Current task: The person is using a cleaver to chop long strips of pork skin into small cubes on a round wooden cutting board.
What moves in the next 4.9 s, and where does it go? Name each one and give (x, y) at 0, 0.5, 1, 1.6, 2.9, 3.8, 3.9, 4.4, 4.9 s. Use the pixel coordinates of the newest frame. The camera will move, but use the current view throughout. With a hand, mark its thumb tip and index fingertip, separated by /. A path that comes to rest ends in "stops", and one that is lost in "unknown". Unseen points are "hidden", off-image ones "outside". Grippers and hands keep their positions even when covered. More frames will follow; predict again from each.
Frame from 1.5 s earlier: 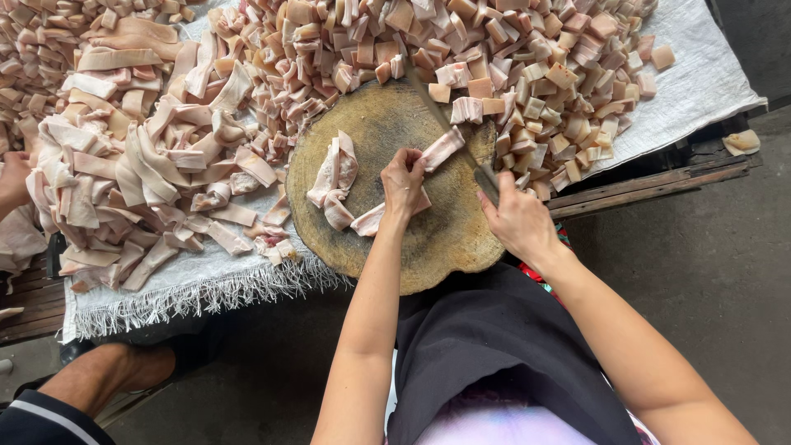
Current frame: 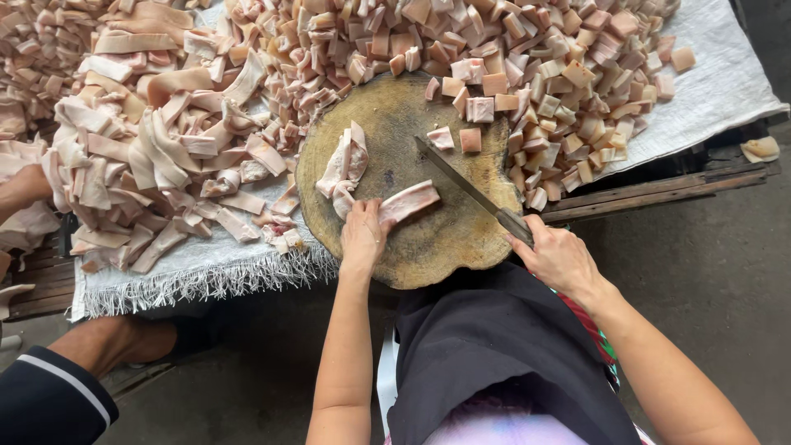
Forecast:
cleaver: (470, 190) (490, 158) (489, 160) (471, 128) (464, 120) (427, 98) (438, 151) (444, 152) (471, 160)
long pink pork skin strip: (405, 203) (434, 167) (434, 159) (426, 163) (426, 165) (435, 158) (437, 159) (428, 161) hidden
left hand: (392, 222)/(378, 198) (416, 174)/(412, 182) (410, 179)/(402, 173) (396, 177)/(394, 174) (407, 171)/(404, 167) (422, 161)/(420, 158) (423, 161)/(419, 159) (380, 172)/(375, 155) (346, 184)/(330, 184)
right hand: (510, 236)/(527, 224) (520, 219)/(538, 200) (518, 229)/(536, 214) (506, 208)/(518, 189) (497, 193)/(511, 181) (474, 198)/(488, 188) (468, 206)/(485, 195) (490, 223)/(504, 208) (508, 219)/(526, 210)

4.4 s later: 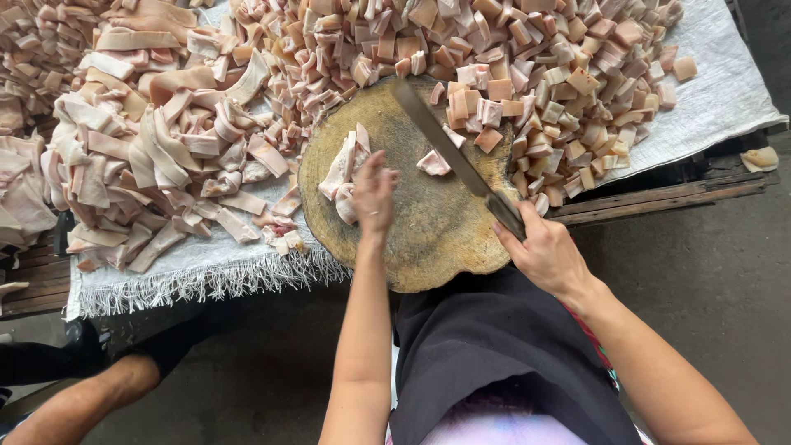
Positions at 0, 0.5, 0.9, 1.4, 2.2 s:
cleaver: (452, 155) (477, 164) (478, 153) (474, 149) (457, 92)
pale fatty pork skin strip: (339, 167) (345, 163) (346, 160) (440, 174) (440, 171)
left hand: (385, 172)/(381, 156) (350, 184)/(334, 183) (342, 165)/(346, 157) (419, 185)/(415, 177) (422, 177)/(420, 175)
right hand: (496, 228)/(510, 212) (513, 224)/(530, 216) (512, 215)/(531, 209) (507, 211)/(523, 196) (493, 188)/(508, 175)

